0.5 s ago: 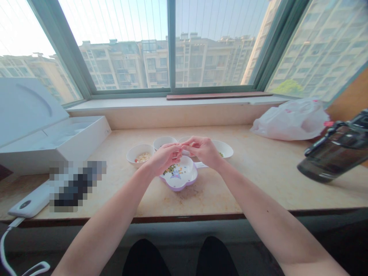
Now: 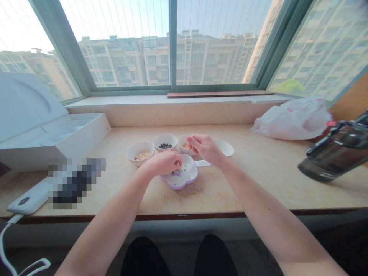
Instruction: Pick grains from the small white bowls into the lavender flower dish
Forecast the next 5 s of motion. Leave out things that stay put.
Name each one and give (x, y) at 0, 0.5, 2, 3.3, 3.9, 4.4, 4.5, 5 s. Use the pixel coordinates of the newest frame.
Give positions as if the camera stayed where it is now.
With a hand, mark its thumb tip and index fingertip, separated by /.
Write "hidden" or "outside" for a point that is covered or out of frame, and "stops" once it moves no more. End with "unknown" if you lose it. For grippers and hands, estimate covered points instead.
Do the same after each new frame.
left hand: (179, 168)/(179, 170) (181, 162)/(180, 167) (185, 140)/(181, 151) (184, 169)/(181, 172) (185, 169)/(180, 172) (186, 143)/(179, 149) (185, 143)/(178, 147) (187, 146)/(179, 152)
right hand: (187, 137)/(191, 150) (199, 134)/(201, 136) (182, 144)/(183, 145) (186, 138)/(186, 145) (186, 141)/(188, 143) (210, 141)/(211, 145) (206, 139)/(207, 142) (185, 146)/(183, 145)

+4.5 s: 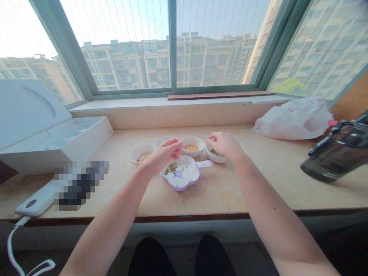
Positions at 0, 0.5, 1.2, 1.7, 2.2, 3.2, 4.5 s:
left hand: (187, 144)/(180, 149) (188, 147)/(181, 153) (188, 147)/(181, 154) (181, 169)/(182, 173) (182, 170)/(180, 175) (188, 148)/(181, 155) (179, 147)/(181, 149)
right hand: (208, 141)/(208, 143) (187, 148)/(185, 146) (184, 147)/(184, 148) (203, 128)/(203, 136) (211, 145)/(211, 146) (192, 141)/(191, 142) (216, 140)/(214, 143)

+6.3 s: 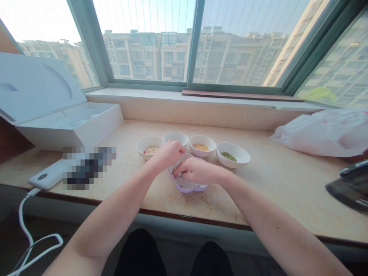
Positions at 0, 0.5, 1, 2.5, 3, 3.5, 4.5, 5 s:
left hand: (180, 154)/(184, 158) (180, 154)/(185, 159) (180, 154)/(185, 158) (181, 158)/(184, 162) (179, 158)/(180, 164) (182, 159)/(182, 164) (188, 142)/(189, 144) (176, 140)/(178, 138)

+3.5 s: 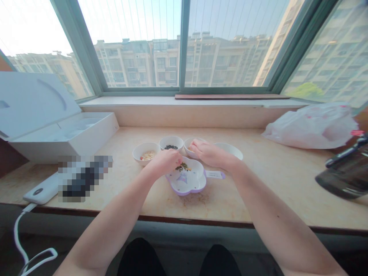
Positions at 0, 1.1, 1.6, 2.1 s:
left hand: (178, 162)/(179, 167) (183, 145)/(184, 147) (172, 144)/(174, 142) (174, 144)/(177, 144)
right hand: (192, 147)/(196, 155) (184, 154)/(188, 158) (193, 170)/(190, 173) unknown

